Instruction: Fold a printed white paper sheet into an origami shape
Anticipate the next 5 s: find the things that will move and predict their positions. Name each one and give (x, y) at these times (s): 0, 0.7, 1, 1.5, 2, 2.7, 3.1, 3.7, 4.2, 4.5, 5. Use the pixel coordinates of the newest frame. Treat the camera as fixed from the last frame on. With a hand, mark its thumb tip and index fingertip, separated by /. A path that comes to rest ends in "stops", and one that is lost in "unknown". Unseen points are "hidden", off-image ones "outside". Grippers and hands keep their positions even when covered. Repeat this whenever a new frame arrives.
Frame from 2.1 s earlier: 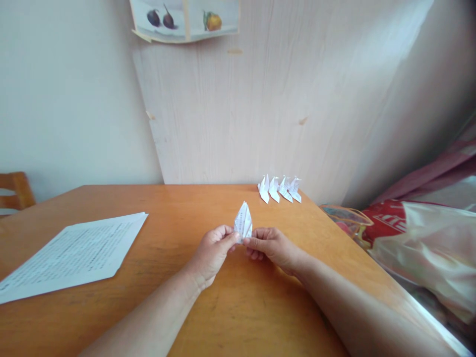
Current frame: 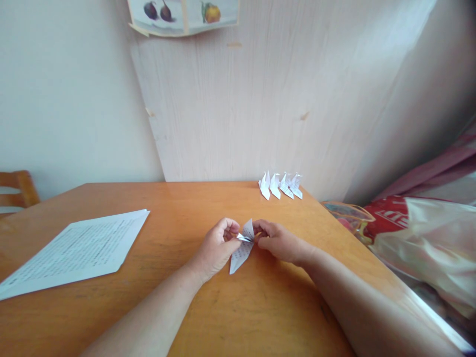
left hand: (245, 239)/(240, 232) (245, 245)/(246, 234) (243, 247)/(242, 224) (237, 242)/(240, 228) (236, 243)/(241, 234) (235, 251)/(240, 233) (233, 241)/(235, 236) (246, 238)/(239, 243) (251, 253)/(238, 247) (242, 244)/(236, 245) (237, 239)/(240, 239)
right hand: (262, 245)/(249, 240) (260, 236)/(256, 233) (252, 243)/(249, 216) (249, 248)/(246, 221) (255, 233)/(251, 217) (251, 254)/(243, 234) (249, 245)/(246, 243) (251, 228)/(250, 225) (259, 236)/(255, 236) (256, 236)/(252, 239) (254, 240)/(252, 246)

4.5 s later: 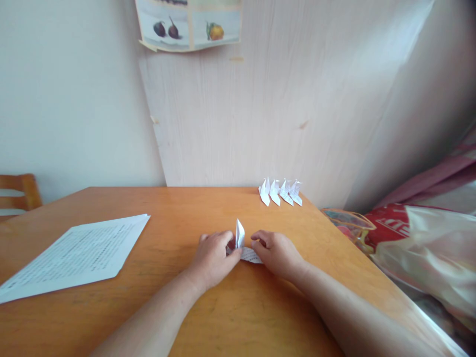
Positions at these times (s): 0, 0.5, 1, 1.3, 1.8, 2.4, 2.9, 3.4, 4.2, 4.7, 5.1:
folded printed paper origami crane: (244, 248) (241, 257) (240, 264) (239, 265) (241, 268) (240, 271) (240, 272) stops
left hand: (241, 250)/(235, 252) (236, 246)/(239, 246) (237, 251)/(242, 250) (246, 247)/(245, 247) (249, 245)/(248, 247) (252, 247)/(252, 250) (251, 245)/(250, 250) (253, 245)/(251, 251) stops
right hand: (255, 243)/(251, 246) (253, 247)/(251, 253) (250, 240)/(247, 240) (250, 240)/(247, 243) (250, 240)/(246, 234) (249, 241)/(246, 242) (250, 241)/(248, 233) (251, 242)/(248, 236) (254, 237)/(252, 241) stops

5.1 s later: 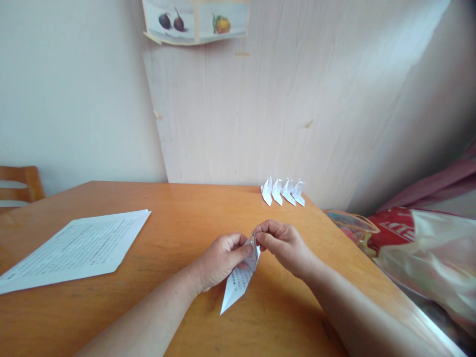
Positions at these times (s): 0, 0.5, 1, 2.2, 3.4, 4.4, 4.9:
folded printed paper origami crane: (240, 275) (240, 274) (240, 275) (241, 270) (244, 243) (237, 273) (238, 271)
left hand: (257, 247)/(253, 252) (258, 247)/(252, 253) (258, 246)/(253, 253) (255, 247)/(254, 249) (226, 255)/(235, 253) (243, 254)/(240, 256) (246, 253)/(245, 250)
right hand: (257, 237)/(256, 240) (257, 236)/(256, 240) (259, 235)/(255, 239) (261, 240)/(251, 241) (257, 245)/(258, 245) (244, 249)/(243, 245) (246, 242)/(248, 248)

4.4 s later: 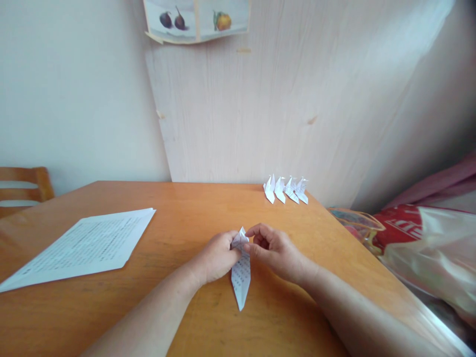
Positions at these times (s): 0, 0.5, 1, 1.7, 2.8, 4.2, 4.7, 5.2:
left hand: (247, 250)/(244, 252) (250, 250)/(249, 247) (258, 250)/(253, 249) (254, 244)/(251, 244) (254, 240)/(250, 243) (254, 240)/(252, 246) stops
right hand: (247, 246)/(247, 242) (249, 239)/(251, 245) (247, 242)/(249, 244) (257, 238)/(255, 237) (249, 238)/(252, 240) (257, 234)/(255, 232) stops

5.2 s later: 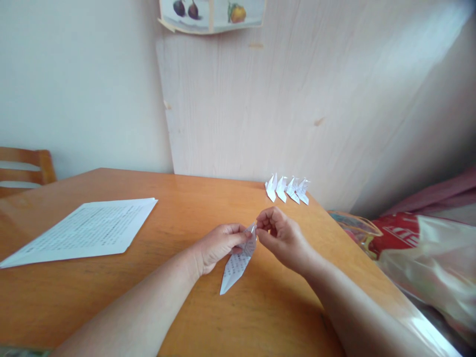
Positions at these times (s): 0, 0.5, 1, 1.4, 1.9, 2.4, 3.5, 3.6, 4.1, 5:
right hand: (259, 232)/(259, 226) (260, 234)/(256, 231) (260, 234)/(257, 229) (260, 234)/(257, 230) (262, 233)/(258, 231) (261, 231)/(258, 233) (257, 232)/(253, 234) (257, 233)/(253, 235) (264, 231)/(259, 232) (255, 233)/(255, 234)

